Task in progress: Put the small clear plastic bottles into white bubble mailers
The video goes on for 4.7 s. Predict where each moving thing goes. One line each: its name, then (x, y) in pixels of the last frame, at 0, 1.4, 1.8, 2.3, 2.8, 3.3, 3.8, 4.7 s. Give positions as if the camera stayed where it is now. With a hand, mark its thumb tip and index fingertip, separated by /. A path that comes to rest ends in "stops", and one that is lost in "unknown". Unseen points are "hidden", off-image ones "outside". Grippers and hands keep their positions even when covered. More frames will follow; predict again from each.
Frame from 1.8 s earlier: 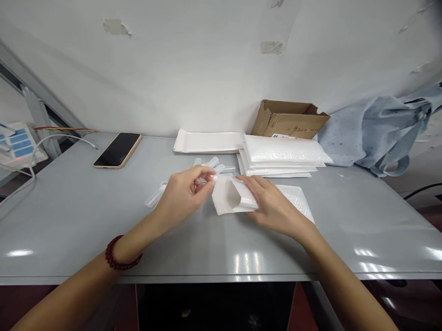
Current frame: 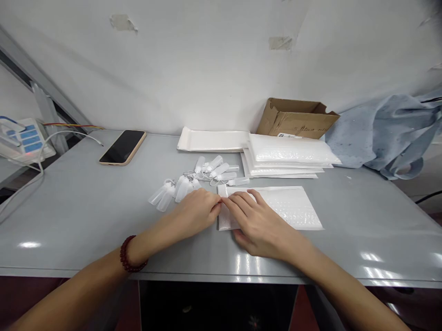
white bubble mailer: (269, 208) (304, 198) (304, 198) (308, 198) stops
white bubble mailer: (213, 139) (213, 139) (213, 139) (213, 139) (213, 139) (218, 138) (212, 129) (257, 174)
left hand: (218, 204)/(211, 217) (263, 203)/(259, 210) (257, 208)/(251, 216) (251, 198)/(244, 210) (208, 148)/(206, 143) (210, 145)/(207, 142) (187, 131)/(193, 129) (213, 169)/(214, 157)
right hand: (236, 226)/(222, 201) (270, 197)/(272, 198) (268, 199)/(265, 199) (271, 198)/(267, 197) (261, 191)/(261, 192) (258, 188)/(260, 191) (258, 184)/(261, 188) (269, 187)/(256, 173)

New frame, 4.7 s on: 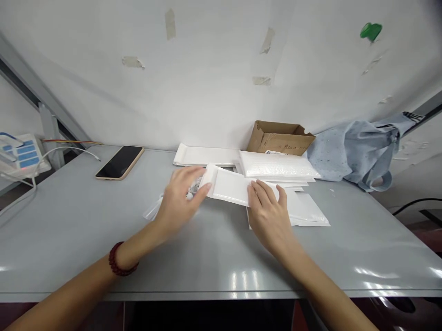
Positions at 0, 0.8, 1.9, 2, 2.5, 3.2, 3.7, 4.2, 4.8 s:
white bubble mailer: (245, 188) (255, 214) (293, 208) (293, 208) (265, 214) (263, 209) (266, 207) (257, 213) (260, 210)
small clear plastic bottle: hidden hidden (224, 201) (220, 198) (223, 214) hidden hidden hidden hidden
left hand: (206, 184)/(207, 173) (227, 222)/(223, 223) (213, 210)/(216, 216) (211, 205)/(212, 208) (222, 215)/(224, 218) (204, 191)/(202, 193) (200, 198)/(196, 205) (221, 214)/(221, 229) (197, 186)/(207, 185)
right hand: (259, 200)/(247, 187) (247, 225)/(231, 191) (274, 208)/(258, 190) (274, 209)/(258, 190) (252, 221)/(230, 200) (252, 215)/(236, 191) (257, 213)/(239, 188) (242, 221)/(225, 197) (248, 213)/(235, 188)

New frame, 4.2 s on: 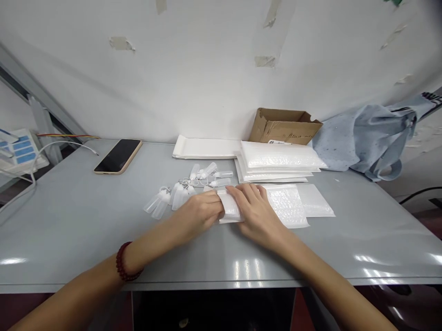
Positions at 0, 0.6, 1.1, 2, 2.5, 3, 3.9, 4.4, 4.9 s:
white bubble mailer: (261, 205) (262, 200) (264, 199) (256, 201) (262, 197) (255, 200) (255, 193) (260, 198) (269, 202)
left hand: (223, 206)/(223, 221) (197, 179)/(208, 177) (198, 173)/(203, 173) (222, 221)/(232, 235) (211, 184)/(210, 176) (212, 187)/(205, 205) (218, 202)/(229, 197) (219, 200)/(230, 196) (217, 201)/(227, 200)
right hand: (245, 212)/(226, 189) (250, 205)/(236, 180) (252, 204)/(239, 179) (244, 213)/(229, 188) (253, 207)/(241, 175) (251, 202)/(228, 183) (252, 202)/(232, 181) (243, 206)/(230, 205) (247, 215)/(234, 214)

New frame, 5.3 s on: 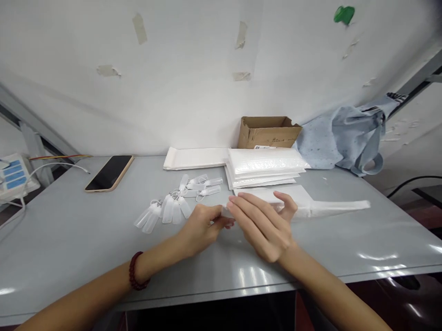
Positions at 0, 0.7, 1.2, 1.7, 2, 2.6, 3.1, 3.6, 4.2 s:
white bubble mailer: (294, 208) (282, 192) stops
white bubble mailer: (197, 158) (197, 158) (197, 158) (197, 158) (201, 155) (195, 136) (217, 194) (231, 188) (234, 205)
left hand: (230, 216)/(230, 229) (257, 206)/(253, 214) (257, 216)/(245, 228) (198, 165)/(194, 164) (194, 162)/(196, 162) (173, 154)/(179, 146) (215, 213)/(224, 207) (187, 181)/(192, 184) (207, 207)/(212, 199)
right hand: (245, 217)/(227, 212) (265, 178)/(255, 176) (264, 176)/(257, 176) (260, 178)/(254, 179) (260, 179)/(253, 179) (258, 180)/(252, 177) (228, 211)/(218, 195) (248, 197)/(238, 189) (231, 220)/(219, 193)

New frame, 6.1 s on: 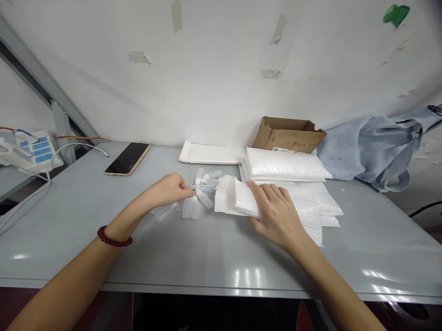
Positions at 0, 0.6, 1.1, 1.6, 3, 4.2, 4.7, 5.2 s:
white bubble mailer: (269, 207) (268, 209) (265, 209) (266, 207) (260, 216) (264, 209) (263, 213) (262, 214)
small clear plastic bottle: (191, 189) (212, 185) hidden hidden hidden hidden hidden hidden
small clear plastic bottle: (163, 212) (163, 212) (163, 212) (163, 212) (163, 212) (204, 182) (219, 202) hidden
left hand: (194, 195)/(182, 198) (206, 176)/(202, 184) (211, 190)/(212, 189) (194, 206)/(198, 207) (217, 215)/(221, 232) (192, 172)/(190, 162) (221, 198)/(225, 196) (221, 212)/(220, 231)
right hand: (253, 209)/(248, 185) (252, 212)/(247, 185) (249, 212)/(246, 185) (253, 210)/(249, 184) (243, 218)/(236, 193) (251, 212)/(246, 186) (248, 215)/(240, 190) (244, 216)/(237, 191)

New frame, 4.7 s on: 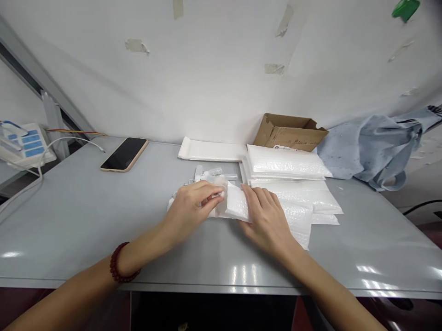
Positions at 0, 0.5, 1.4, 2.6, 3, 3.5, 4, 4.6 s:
white bubble mailer: (264, 211) (262, 212) (265, 205) (261, 204) (304, 251) (334, 271) (315, 261) (256, 221)
left hand: (221, 196)/(226, 194) (221, 209)/(221, 229) (187, 180)/(170, 183) (218, 198)/(225, 197) (238, 224)/(231, 235) (240, 248)/(229, 255) (240, 250)/(234, 255) (210, 215)/(200, 231)
right hand: (248, 212)/(241, 187) (245, 214)/(238, 189) (252, 208)/(248, 183) (248, 214)/(248, 182) (305, 249)/(284, 193) (315, 244)/(298, 201) (311, 244)/(289, 204) (231, 237)/(227, 200)

